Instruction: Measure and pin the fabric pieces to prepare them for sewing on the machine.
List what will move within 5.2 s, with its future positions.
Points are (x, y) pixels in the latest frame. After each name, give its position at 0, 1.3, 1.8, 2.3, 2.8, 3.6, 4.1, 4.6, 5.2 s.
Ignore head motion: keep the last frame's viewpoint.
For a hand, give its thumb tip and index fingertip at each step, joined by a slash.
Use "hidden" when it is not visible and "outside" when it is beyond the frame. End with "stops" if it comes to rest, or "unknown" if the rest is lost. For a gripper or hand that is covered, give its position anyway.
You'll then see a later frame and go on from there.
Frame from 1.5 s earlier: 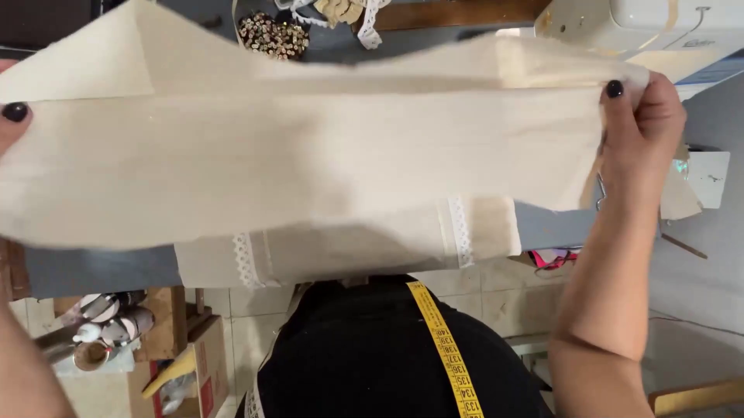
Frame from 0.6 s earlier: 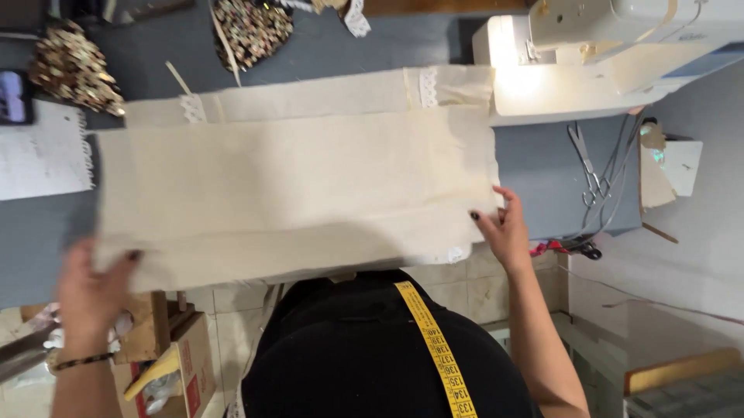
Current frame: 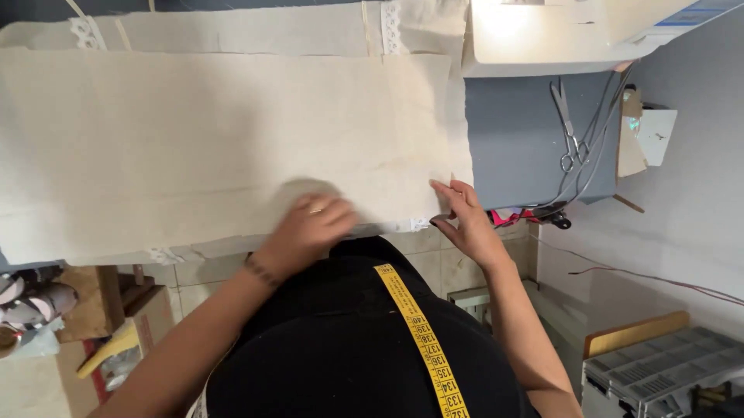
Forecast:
plain cream fabric panel: (227, 149) (257, 151) stops
left hand: (354, 228)/(356, 220) (390, 215)/(380, 216) (391, 213)/(379, 217) (399, 224)/(401, 219) (402, 224)/(405, 216) (406, 225)/(411, 217) (405, 224)/(409, 215) (406, 223)/(410, 216) (392, 223)/(393, 220)
right hand: (434, 222)/(434, 185) (419, 213)/(420, 208) (414, 214)/(424, 211) (416, 213)/(425, 209) (432, 214)/(440, 212) (425, 214)/(433, 211) (432, 212)/(441, 209) (422, 215)/(417, 212) (418, 211)/(411, 210)

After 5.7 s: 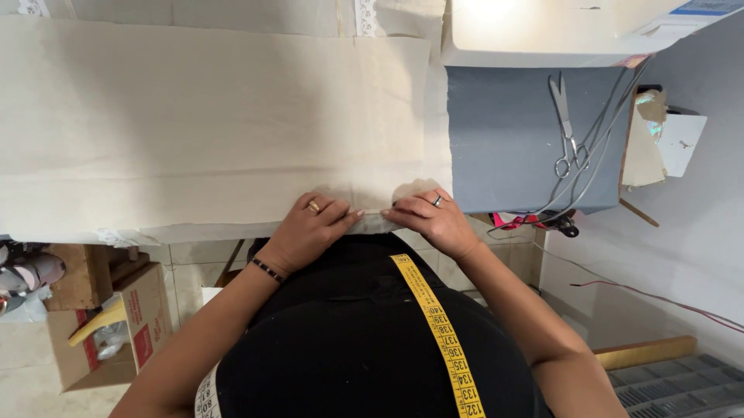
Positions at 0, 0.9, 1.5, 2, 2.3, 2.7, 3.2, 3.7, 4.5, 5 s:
plain cream fabric panel: (212, 125) (201, 126) (192, 131) (180, 133) (174, 131) (171, 130) (168, 135) (167, 130) (163, 131) (156, 129)
left hand: (351, 220)/(356, 214) (348, 222)/(354, 218) (328, 213)/(325, 203) (297, 212)/(290, 215) (294, 207)/(283, 213) (294, 208)/(283, 213) (266, 212)/(258, 216) (265, 210)/(255, 215) (231, 211)/(225, 215) (177, 214)/(177, 221)
right hand: (399, 213)/(387, 214) (362, 207)/(358, 197) (358, 212)/(348, 217) (356, 210)/(338, 217) (352, 219)/(333, 217) (342, 212)/(321, 217) (321, 213)/(303, 218) (302, 215)/(280, 220) (282, 217)/(259, 220) (264, 217)/(238, 220)

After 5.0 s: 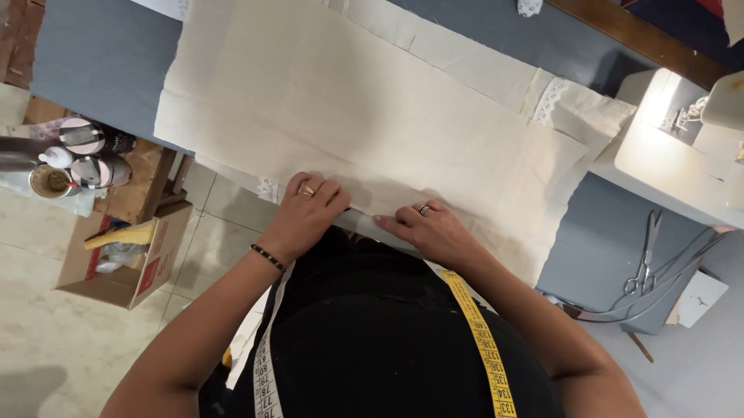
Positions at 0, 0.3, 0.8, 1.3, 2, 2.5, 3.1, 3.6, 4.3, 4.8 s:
plain cream fabric panel: (360, 122) (358, 118) (356, 117) (355, 117) (350, 111) (342, 106) (330, 95) (316, 94) (315, 94) (307, 90)
left hand: (342, 195)/(339, 201) (340, 193)/(334, 199) (323, 192)/(318, 191) (319, 185)/(315, 187) (298, 175)/(285, 174) (262, 163)/(255, 159) (235, 148)/(222, 149) (212, 145)/(198, 138) (196, 138)/(175, 136) (172, 136)/(163, 127)
right hand: (401, 227)/(380, 220) (393, 224)/(371, 216) (375, 217)/(355, 208) (368, 217)/(350, 207) (340, 204)/(322, 194) (321, 198)/(299, 187) (295, 188)/(270, 176) (273, 177)/(252, 169) (254, 172)/(228, 162) (247, 167)/(215, 155)

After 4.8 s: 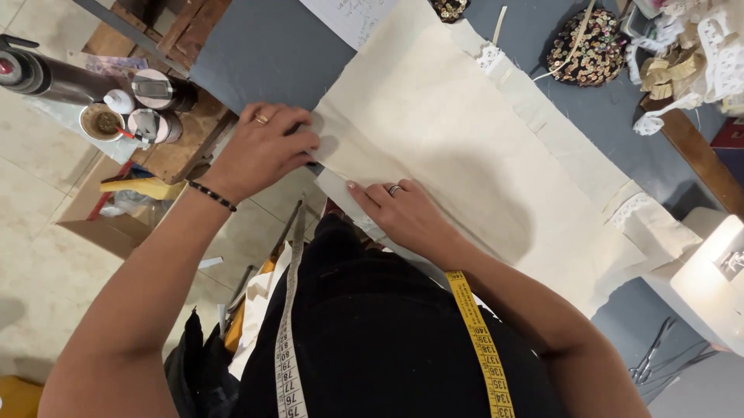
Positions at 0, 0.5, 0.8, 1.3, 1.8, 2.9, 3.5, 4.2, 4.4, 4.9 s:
plain cream fabric panel: (463, 157) (465, 154) (466, 153) (465, 151) (462, 152) (480, 171) (485, 183) (479, 184) (501, 199) (522, 220)
left hand: (315, 156)/(310, 146) (311, 153)/(310, 144) (314, 143)/(304, 136) (305, 143)/(294, 137) (300, 138)/(287, 132) (303, 128)/(289, 120) (361, 221)/(377, 186) (456, 283)/(472, 283) (509, 329)/(512, 328) (530, 339)/(536, 339)
right hand: (375, 203)/(351, 185) (377, 199)/(352, 184) (376, 199)/(352, 183) (368, 195)/(342, 175) (340, 171)/(313, 150) (403, 235)/(388, 210) (422, 244)/(412, 226) (531, 339)/(542, 331) (548, 342)/(559, 337) (551, 340)/(554, 338)

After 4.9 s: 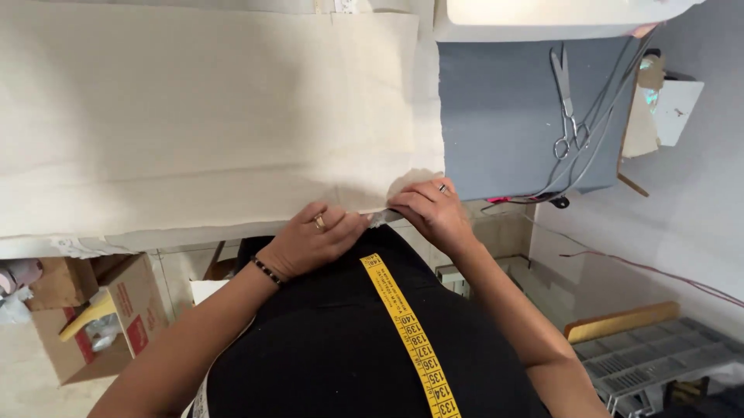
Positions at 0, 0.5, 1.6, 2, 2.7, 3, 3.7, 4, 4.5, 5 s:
plain cream fabric panel: (203, 118) (211, 125) (205, 126) (205, 123) (202, 118) (204, 119) (207, 121) (202, 124) (193, 123) (185, 131)
left hand: (357, 224)/(363, 220) (367, 220)/(371, 212) (365, 203)/(366, 202) (373, 204)/(368, 204) (366, 198)/(355, 195) (375, 208)/(374, 204) (368, 213)/(374, 204) (368, 214)/(375, 205) (354, 212)/(356, 210) (340, 214)/(334, 212)
right hand: (393, 203)/(391, 200) (400, 205)/(389, 207) (385, 212)/(385, 209) (382, 207)/(383, 201) (390, 200)/(398, 198) (388, 200)/(398, 199) (410, 199)/(420, 199) (425, 198)/(428, 191) (370, 205)/(364, 199) (359, 210)/(359, 206)

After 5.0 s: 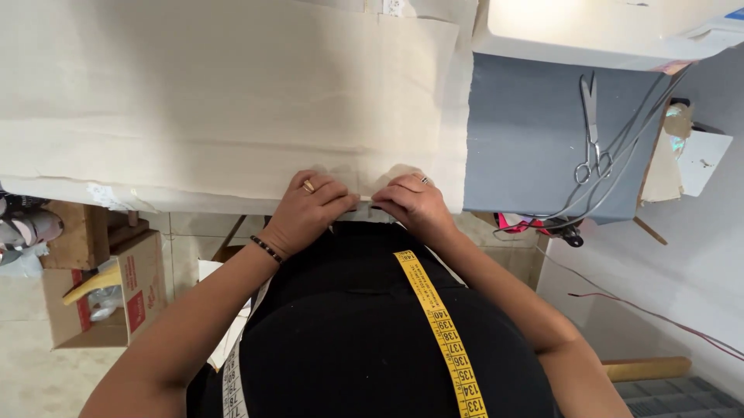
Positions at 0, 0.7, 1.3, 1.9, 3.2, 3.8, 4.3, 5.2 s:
plain cream fabric panel: (227, 99) (225, 94) (228, 92) (234, 93) (205, 103) (234, 102) (232, 119) (279, 102)
sequined heart pincushion: hidden hidden hidden hidden outside outside outside (538, 133)
left hand: (357, 201)/(351, 199) (355, 194)/(344, 194) (363, 207)/(360, 204) (366, 214)/(375, 198) (390, 204)/(391, 204) (369, 147)/(370, 150) (392, 205)/(398, 207) (378, 205)/(398, 194)
right hand: (376, 200)/(377, 196) (376, 195)/(383, 192) (377, 197)/(383, 194) (410, 198)/(415, 197) outside outside (498, 44)/outside (568, 160)/(559, 139)

